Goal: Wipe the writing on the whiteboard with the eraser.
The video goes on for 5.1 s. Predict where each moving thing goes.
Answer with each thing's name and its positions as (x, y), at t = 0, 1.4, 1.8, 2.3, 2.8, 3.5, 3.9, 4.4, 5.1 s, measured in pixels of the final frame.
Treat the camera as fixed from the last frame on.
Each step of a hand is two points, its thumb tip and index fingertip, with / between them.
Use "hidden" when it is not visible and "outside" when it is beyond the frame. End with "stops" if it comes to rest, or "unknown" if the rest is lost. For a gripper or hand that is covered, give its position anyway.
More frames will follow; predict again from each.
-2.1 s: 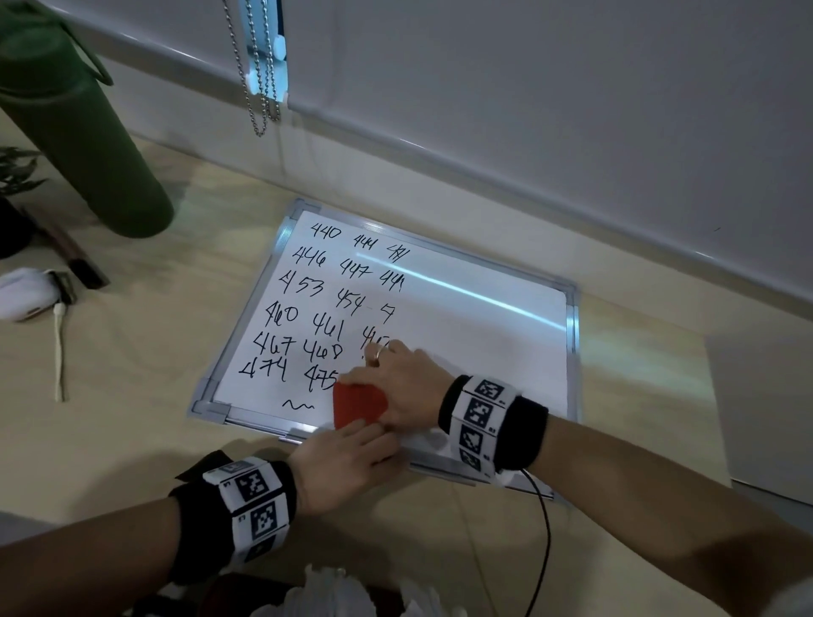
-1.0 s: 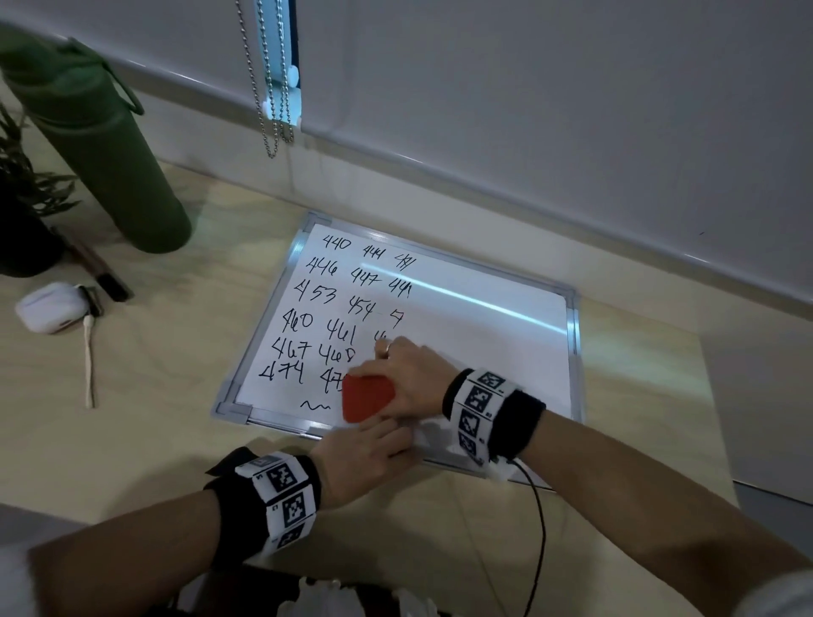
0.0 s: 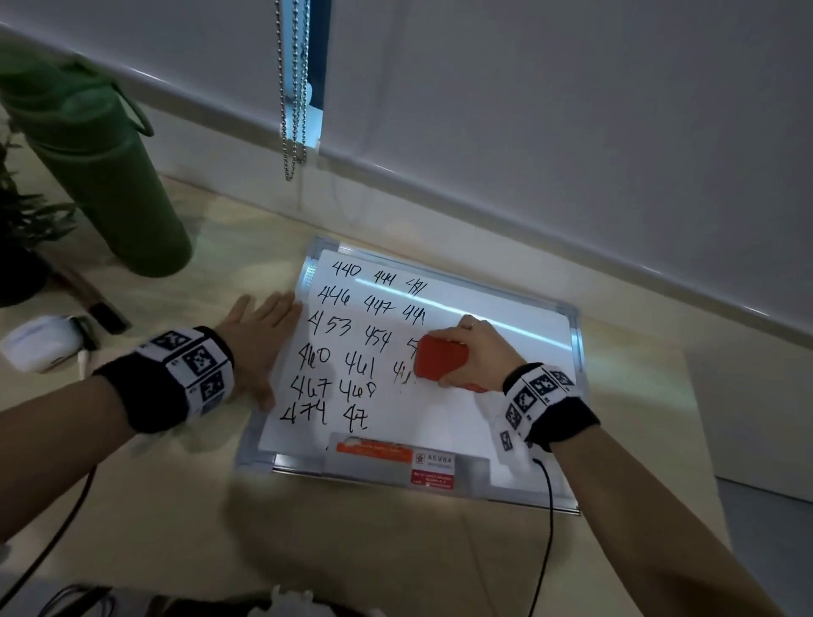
red whiteboard eraser: (446, 361) (426, 324) (430, 295) (423, 308) (421, 307) (397, 353) (397, 333) (385, 338) (386, 274)
left hand: (277, 409)/(295, 299) (284, 417)/(307, 291) (295, 413)/(306, 299) (315, 282)/(297, 279) (310, 276)/(296, 259) stops
right hand: (437, 382)/(428, 334) (417, 340)/(419, 296) (425, 309)/(434, 273) (419, 320)/(426, 282) (417, 319)/(409, 279) (396, 365)/(378, 317) (394, 346)/(383, 299) (384, 349)/(368, 304) (380, 292)/(378, 254)

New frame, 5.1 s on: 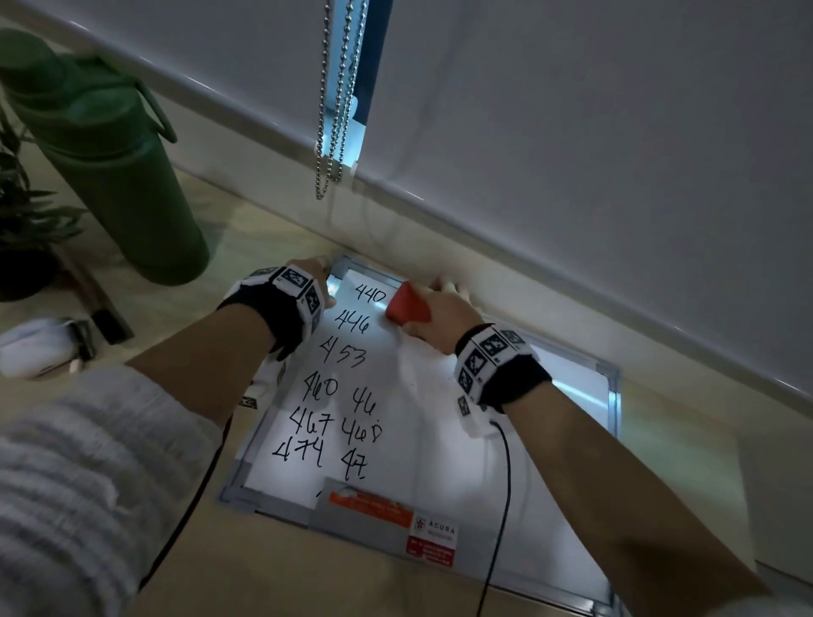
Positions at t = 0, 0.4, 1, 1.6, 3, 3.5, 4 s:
red whiteboard eraser: (412, 308) (395, 313) (374, 316) (345, 346) (363, 290) (321, 400) (326, 372)
right hand: (402, 328)/(406, 284) (385, 330)/(389, 285) (372, 335)/(369, 290) (357, 356)/(335, 306) (360, 305)/(362, 264) (324, 417)/(300, 361) (346, 379)/(311, 338)

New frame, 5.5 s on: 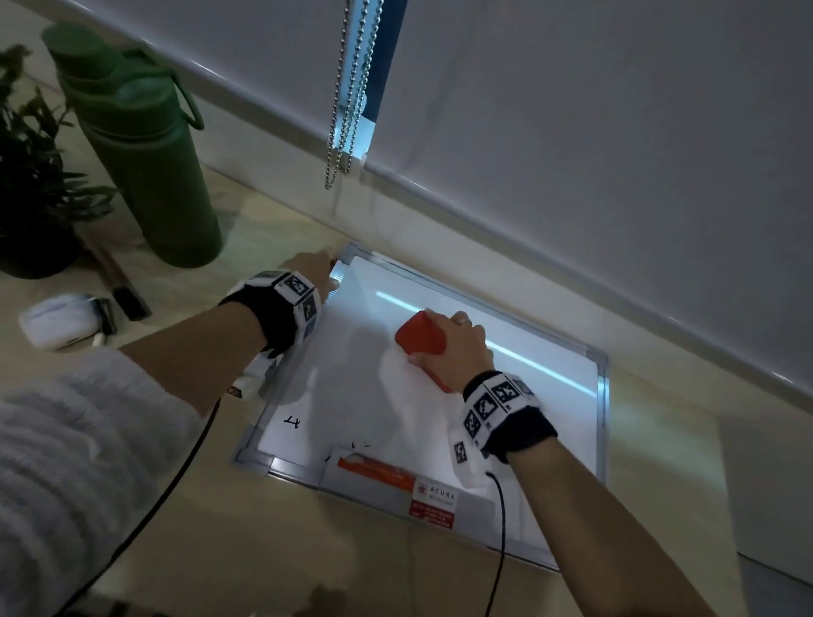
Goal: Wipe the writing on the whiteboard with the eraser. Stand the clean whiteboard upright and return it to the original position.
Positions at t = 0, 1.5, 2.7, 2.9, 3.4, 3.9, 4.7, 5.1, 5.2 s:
red whiteboard eraser: (426, 341) (375, 449) (325, 438) (317, 399) (333, 388) (310, 421) (621, 400) (618, 442) (624, 452)
left hand: (333, 283)/(329, 263) (335, 472)/(351, 489) (330, 500)/(342, 508) (330, 502)/(345, 510) (325, 487)/(346, 501) (327, 495)/(348, 504) (327, 343)/(332, 325) (351, 279)/(328, 311) (332, 286)/(325, 308)
right hand: (410, 354)/(427, 309) (387, 451)/(346, 414) (334, 448)/(289, 408) (330, 414)/(293, 366) (343, 406)/(317, 353) (320, 430)/(289, 382) (627, 384)/(617, 393) (634, 424)/(611, 423) (640, 440)/(614, 430)

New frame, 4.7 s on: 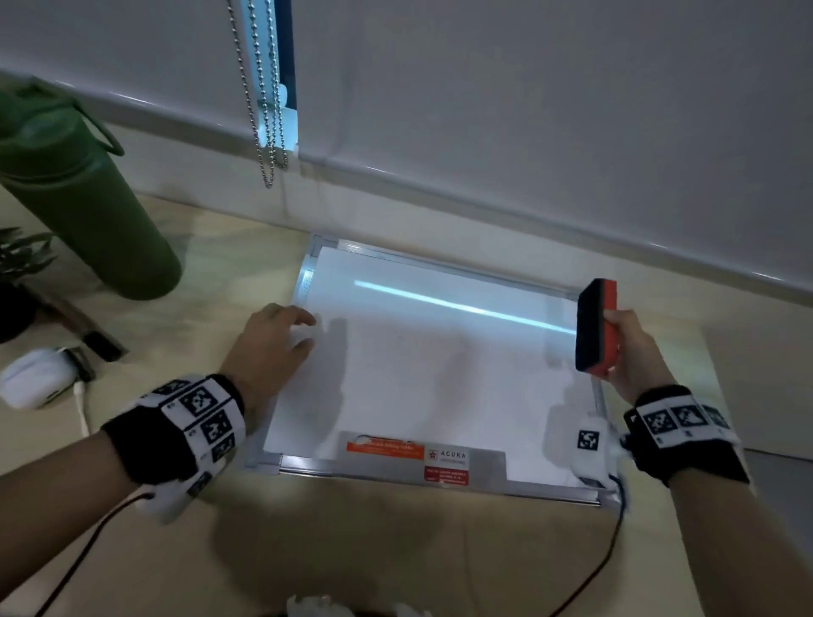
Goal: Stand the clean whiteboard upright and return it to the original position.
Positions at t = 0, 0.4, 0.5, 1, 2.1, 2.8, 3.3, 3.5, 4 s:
red whiteboard eraser: (597, 327) (604, 367) (611, 375) (661, 361) (658, 266) (623, 266) (434, 294) (427, 287) (432, 288)
small metal-framed whiteboard: (438, 369) (437, 363) (427, 368) (454, 314) (508, 179) (507, 172) (503, 175) stops
left hand: (306, 339)/(308, 322) (316, 273)/(302, 310) (299, 284)/(298, 308) (268, 205)/(296, 218) (287, 55)/(312, 65) (297, 87)/(301, 80) (378, 236)/(292, 147) (370, 241)/(295, 154) (364, 237)/(298, 156)
right hand: (600, 310)/(592, 320) (613, 346)/(594, 351) (623, 360)/(598, 356) (685, 348)/(647, 308) (667, 269)/(642, 252) (621, 257)/(615, 245) (431, 318)/(435, 274) (436, 301)/(427, 273) (436, 302)/(431, 272)

